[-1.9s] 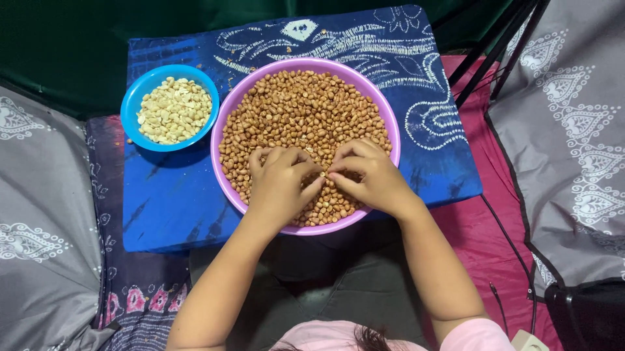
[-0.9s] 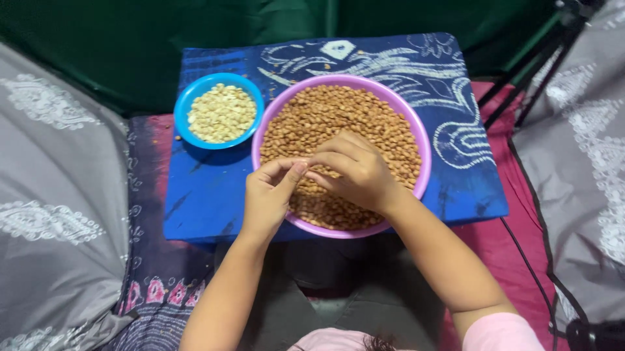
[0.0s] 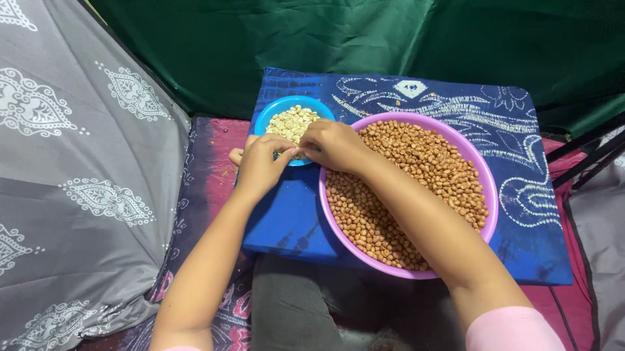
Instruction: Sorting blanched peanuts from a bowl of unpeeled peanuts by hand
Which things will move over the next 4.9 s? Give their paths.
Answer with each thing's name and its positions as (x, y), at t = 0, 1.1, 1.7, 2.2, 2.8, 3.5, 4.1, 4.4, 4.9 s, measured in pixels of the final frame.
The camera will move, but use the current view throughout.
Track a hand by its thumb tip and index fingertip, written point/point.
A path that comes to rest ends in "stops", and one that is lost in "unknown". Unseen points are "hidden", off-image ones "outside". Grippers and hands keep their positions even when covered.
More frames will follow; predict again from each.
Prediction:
brown-skinned peanut: hidden hidden hidden (328, 177) (312, 174) (318, 180) (315, 186) stops
left hand: (293, 154)/(296, 151) (313, 186)/(314, 180) (329, 182)/(328, 179) (321, 184)/(321, 178) (308, 176)/(315, 170) (317, 185)/(316, 174) (316, 192)/(313, 182) (318, 192)/(319, 183) (319, 191)/(320, 183)
right hand: (307, 153)/(310, 148) (361, 168)/(359, 167) (342, 184)/(341, 177) (334, 185)/(334, 177) (316, 176)/(316, 169) (318, 176)/(317, 176) (317, 187)/(319, 183) (319, 189)/(322, 187) (319, 190)/(323, 189)

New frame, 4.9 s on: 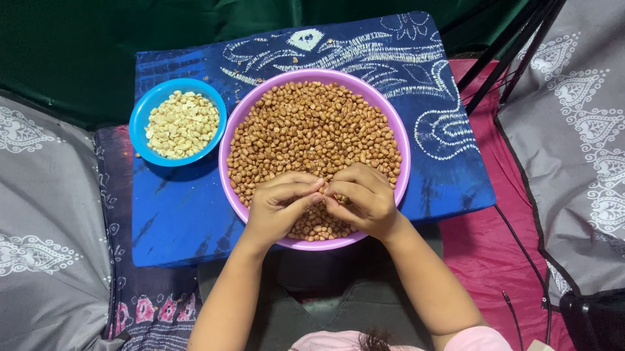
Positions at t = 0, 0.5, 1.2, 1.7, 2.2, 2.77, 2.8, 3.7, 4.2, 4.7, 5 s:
right hand: (322, 194)/(327, 193) (321, 194)/(324, 193) (325, 187)/(324, 184) (325, 184)/(323, 185) (328, 186)/(326, 188) (324, 182)/(322, 180) stops

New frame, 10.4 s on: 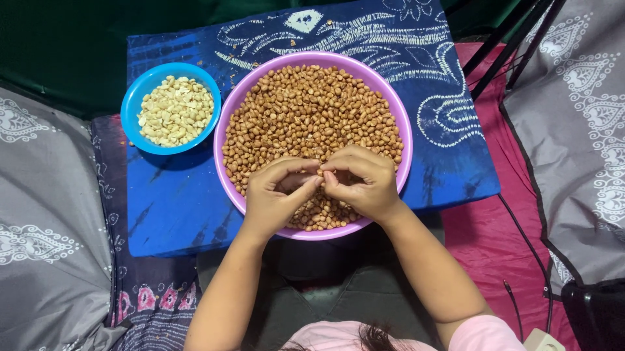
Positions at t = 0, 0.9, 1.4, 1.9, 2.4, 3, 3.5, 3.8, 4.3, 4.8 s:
right hand: (321, 169)/(322, 171) (324, 168)/(325, 172) (322, 167)/(325, 173) (321, 172)/(322, 171) (323, 167)/(324, 172) (319, 171)/(320, 172) (319, 175)/(323, 176) (324, 170)/(327, 177) (336, 168)/(331, 175) (319, 174)/(319, 168)

